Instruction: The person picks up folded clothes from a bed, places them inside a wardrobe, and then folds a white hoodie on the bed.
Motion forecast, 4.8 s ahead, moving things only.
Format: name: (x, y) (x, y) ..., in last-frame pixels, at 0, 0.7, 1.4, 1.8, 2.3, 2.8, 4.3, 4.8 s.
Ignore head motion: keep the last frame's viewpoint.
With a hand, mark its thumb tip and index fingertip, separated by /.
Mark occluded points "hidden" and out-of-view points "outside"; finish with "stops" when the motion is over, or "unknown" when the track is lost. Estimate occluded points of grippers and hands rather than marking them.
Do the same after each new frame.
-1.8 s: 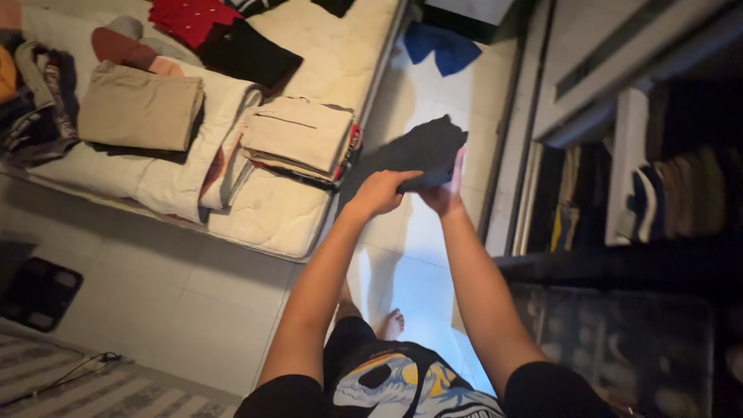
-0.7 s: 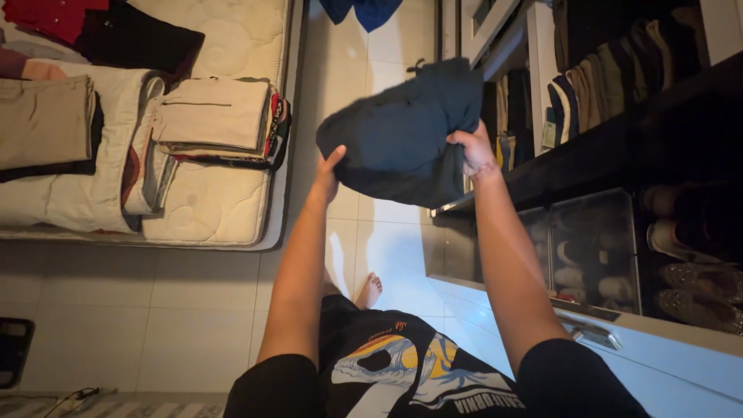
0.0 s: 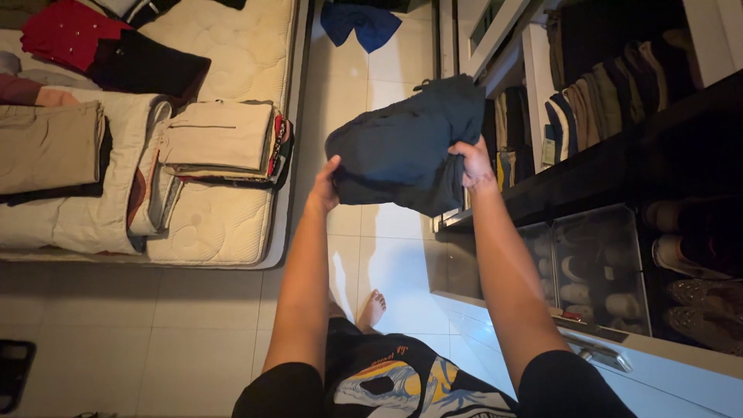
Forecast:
dark blue-gray folded shorts: (406, 149) (411, 152) (401, 169) (376, 145) (413, 99) (478, 57) outside outside
left hand: (341, 153)/(350, 153) (372, 143)/(352, 135) (380, 163)/(397, 125) (367, 145)/(370, 110) (415, 86)/(420, 45) (476, 48)/(486, 11) outside outside
right hand: (445, 152)/(452, 124) (447, 152)/(462, 131) (405, 162)/(415, 128) (386, 129)/(390, 105) (431, 92)/(439, 81) (490, 57)/(507, 45) outside outside

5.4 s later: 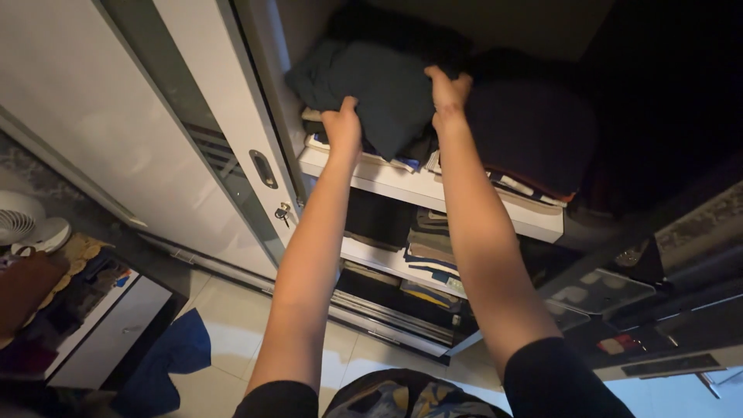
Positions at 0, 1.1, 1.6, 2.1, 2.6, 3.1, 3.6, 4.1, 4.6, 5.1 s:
dark blue-gray folded shorts: (374, 91) (364, 231) (358, 300) (385, 291) (395, 292) (384, 283) (374, 271) (366, 276) (376, 283) (377, 216)
left hand: (352, 98)/(345, 93) (272, 249)/(302, 236) (322, 309)/(314, 305) (350, 313)/(344, 320) (377, 294)/(365, 289) (378, 292)/(362, 266) (360, 274)/(357, 262) (327, 279)/(323, 269) (364, 291)/(352, 256) (371, 230)/(356, 216)
right hand: (427, 69)/(449, 69) (399, 226)/(411, 204) (376, 276)/(386, 260) (407, 266)/(408, 263) (421, 274)/(422, 265) (405, 290)/(422, 254) (389, 283)/(401, 258) (405, 270)/(406, 262) (381, 301)/(389, 276) (393, 225)/(416, 216)

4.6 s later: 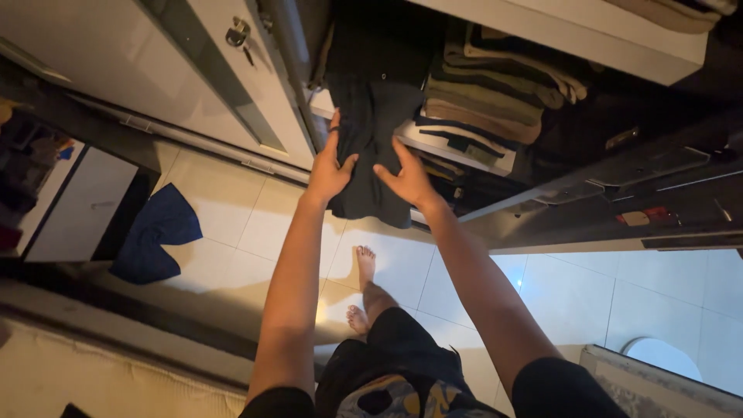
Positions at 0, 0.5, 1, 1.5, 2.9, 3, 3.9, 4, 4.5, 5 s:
dark blue-gray folded shorts: (371, 142) (370, 53) (372, 65) (374, 66) (375, 84) (373, 83) (363, 85) (361, 84) (360, 89) (356, 138)
left hand: (356, 151)/(337, 102) (362, 74)/(341, 54) (353, 51)/(328, 48) (349, 47)/(328, 37) (337, 138)/(332, 129) (327, 133)/(324, 125) (335, 76)/(312, 59) (337, 77)/(307, 60) (352, 86)/(313, 31) (357, 130)/(353, 92)
right hand: (377, 165)/(387, 134) (391, 68)/(421, 56) (398, 39)/(425, 60) (398, 68)/(430, 67) (399, 146)/(410, 131) (396, 146)/(409, 130) (397, 80)/(410, 63) (390, 90)/(391, 63) (377, 82)/(378, 74) (366, 124)/(362, 106)

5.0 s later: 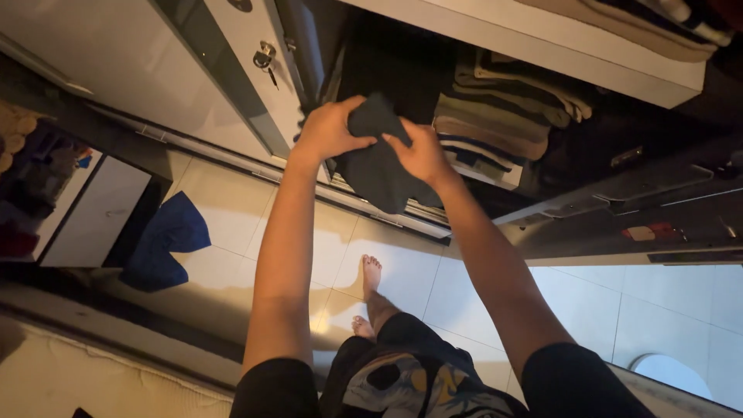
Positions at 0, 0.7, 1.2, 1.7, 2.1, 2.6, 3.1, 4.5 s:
dark blue-gray folded shorts: (374, 151) (388, 150) (393, 119) (391, 99) (389, 90) (387, 98) (379, 97) (385, 73)
left hand: (375, 144)/(372, 107) (345, 125)/(321, 122) (363, 132)/(356, 117) (358, 101)/(345, 93) (356, 55)/(341, 37) (345, 103)/(324, 86) (382, 126)/(374, 101) (369, 84)/(354, 106)
right hand: (385, 138)/(381, 121) (427, 108)/(429, 100) (425, 92)/(445, 86) (412, 96)/(433, 100) (425, 83)/(438, 75) (411, 128)/(423, 126) (403, 134)/(424, 134) (384, 130)/(395, 86)

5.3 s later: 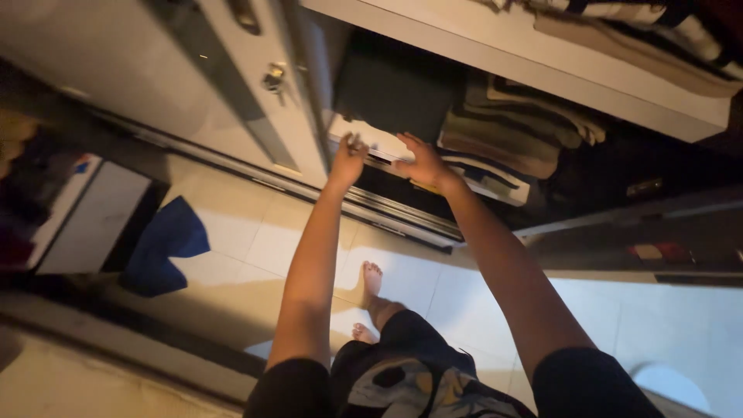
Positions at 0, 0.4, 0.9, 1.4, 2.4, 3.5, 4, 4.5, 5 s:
white sliding wardrobe door with glass strip: (180, 75) (180, 75) (180, 75) (194, 73) (301, 81) (390, 128) (403, 130) (389, 107) (389, 107)
left hand: (368, 145)/(351, 133) (321, 175)/(309, 161) (276, 95)/(257, 85) (259, 75)/(276, 92) (448, 132)/(444, 146) (589, 186)/(579, 196) (624, 196)/(608, 206) (550, 259)/(526, 243) outside
right hand: (395, 165)/(397, 133) (351, 184)/(350, 154) (318, 124)/(321, 90) (291, 101)/(296, 87) (445, 150)/(445, 139) (573, 187)/(561, 207) (586, 188)/(580, 208) (567, 252)/(560, 270) outside

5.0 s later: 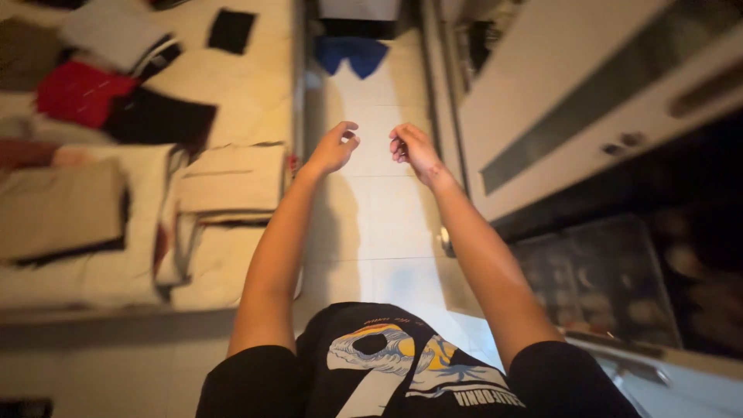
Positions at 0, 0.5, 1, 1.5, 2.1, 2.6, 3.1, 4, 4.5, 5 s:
cream folded garment with dark zipper: (230, 180) (230, 180) (230, 180) (230, 180) (220, 163) (298, 113) (316, 87) outside outside outside
left hand: (359, 139)/(357, 127) (208, 186)/(202, 174) (253, 185)/(243, 177) (281, 186)/(266, 177) (269, 172)/(246, 156) (290, 140)/(292, 121) (303, 145)/(313, 119) (382, 6)/outside outside outside
right hand: (398, 128)/(391, 135) (255, 154)/(257, 156) (275, 162)/(278, 165) (284, 178)/(292, 175) (257, 158)/(255, 150) (317, 102)/(295, 117) (333, 89)/(332, 68) outside outside outside

